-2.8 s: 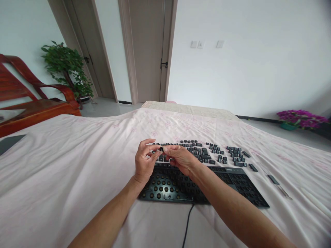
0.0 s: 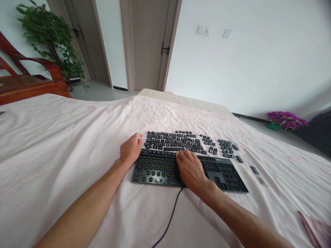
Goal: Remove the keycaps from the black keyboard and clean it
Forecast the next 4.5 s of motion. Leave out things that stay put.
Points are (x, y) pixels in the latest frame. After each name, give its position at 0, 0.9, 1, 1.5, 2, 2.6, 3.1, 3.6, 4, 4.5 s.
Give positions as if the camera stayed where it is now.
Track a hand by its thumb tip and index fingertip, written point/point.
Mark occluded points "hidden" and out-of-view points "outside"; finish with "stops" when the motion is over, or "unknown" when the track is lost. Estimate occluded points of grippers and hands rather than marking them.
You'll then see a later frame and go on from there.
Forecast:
small black keycap: (177, 132) (178, 131) (177, 131) (169, 125) (165, 138) (181, 146) (183, 154) stops
left hand: (142, 138)/(142, 136) (140, 138)/(142, 136) (140, 138)/(141, 136) (156, 136)/(154, 125) (164, 139)/(164, 135) (150, 138)/(149, 129) (142, 141)/(139, 132) stops
right hand: (181, 163)/(177, 161) (179, 130)/(179, 130) (178, 131)/(178, 131) (170, 125)/(168, 127) (168, 139)/(167, 140) (182, 147)/(181, 146) (186, 153)/(184, 153) (184, 155)/(182, 157) (187, 162)/(181, 155) (188, 162)/(181, 155)

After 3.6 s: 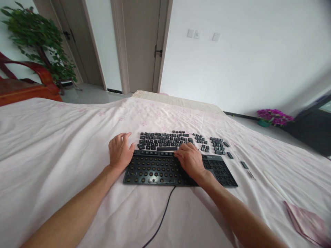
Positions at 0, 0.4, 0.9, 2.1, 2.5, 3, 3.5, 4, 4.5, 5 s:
small black keycap: (174, 132) (174, 132) (174, 132) (174, 132) (174, 132) (174, 132) (174, 132) (174, 132) (172, 129) (156, 142)
left hand: (133, 143)/(132, 134) (133, 143)/(131, 134) (133, 143)/(132, 134) (133, 143)/(132, 135) (133, 143)/(132, 135) (133, 143)/(132, 136) (133, 143)/(132, 135) (133, 143)/(132, 135) (132, 142)/(133, 134) (151, 144)/(151, 138)
right hand: (176, 154)/(174, 156) (179, 161)/(173, 154) (180, 161)/(173, 154) (178, 153)/(176, 153) (177, 153)/(175, 153) (178, 161)/(172, 156) (189, 139)/(185, 137) (177, 129)/(176, 130) (171, 127)/(171, 128) (155, 143)/(156, 146)

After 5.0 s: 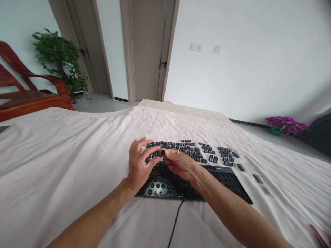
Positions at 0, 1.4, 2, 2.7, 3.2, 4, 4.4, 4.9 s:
small black keycap: (163, 152) (188, 164) stops
left hand: (158, 154)/(158, 148) (140, 151)/(139, 144) (140, 152)/(140, 144) stops
right hand: (163, 154)/(163, 156) (191, 165)/(188, 164) (189, 165)/(188, 167) (192, 173)/(187, 168) (190, 165)/(188, 168) (193, 173)/(187, 167) (190, 165)/(188, 166) (192, 163)/(190, 165)

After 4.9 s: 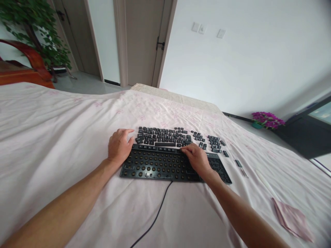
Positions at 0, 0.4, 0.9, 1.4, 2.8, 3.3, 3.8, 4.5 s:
small black keycap: (176, 128) (176, 128) (176, 128) (176, 128) (176, 128) (175, 128) (159, 130) (151, 141)
left hand: (132, 137)/(133, 131) (132, 137)/(133, 131) (132, 137)/(133, 131) (132, 137)/(133, 131) (132, 137)/(133, 131) (132, 136)/(133, 131) (144, 137)/(145, 129) (151, 143)/(151, 138)
right hand: (183, 149)/(181, 150) (182, 150)/(180, 151) (182, 150)/(179, 151) (180, 151)/(180, 153) (184, 129)/(183, 129) (176, 128)/(176, 129) (160, 128)/(158, 131) (153, 140)/(155, 145)

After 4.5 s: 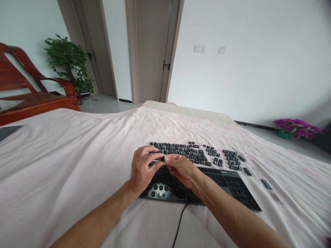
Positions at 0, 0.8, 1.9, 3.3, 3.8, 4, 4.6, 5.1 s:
small black keycap: (162, 159) (208, 165) (197, 169) hidden hidden hidden hidden hidden
left hand: (162, 160)/(162, 155) (147, 153)/(146, 146) (145, 153)/(142, 144) (148, 154)/(144, 143) (149, 151)/(144, 140) (146, 150)/(143, 138) (143, 141)/(140, 132) (145, 145)/(142, 134)
right hand: (164, 158)/(166, 162) (207, 165)/(207, 164) (198, 168)/(196, 171) (229, 167)/(225, 158) (233, 172)/(233, 164) (231, 173)/(232, 166) (212, 149)/(209, 149) (190, 141)/(190, 140)

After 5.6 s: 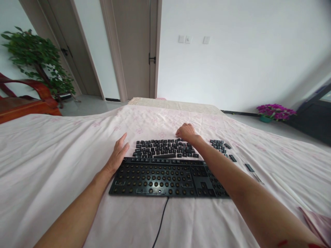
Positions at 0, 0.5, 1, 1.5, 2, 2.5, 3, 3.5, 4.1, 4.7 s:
small black keycap: (177, 136) (176, 135) (175, 136) (188, 153) (188, 159) (185, 160) (182, 161) (181, 162) (180, 163) hidden
right hand: (177, 135)/(177, 135) (177, 134)/(175, 135) (176, 134)/(175, 135) (190, 155)/(187, 152) (189, 161)/(188, 159) (187, 161)/(185, 160) (185, 162)/(183, 160) (184, 162)/(181, 162) (186, 168)/(180, 163) (195, 141)/(191, 139)

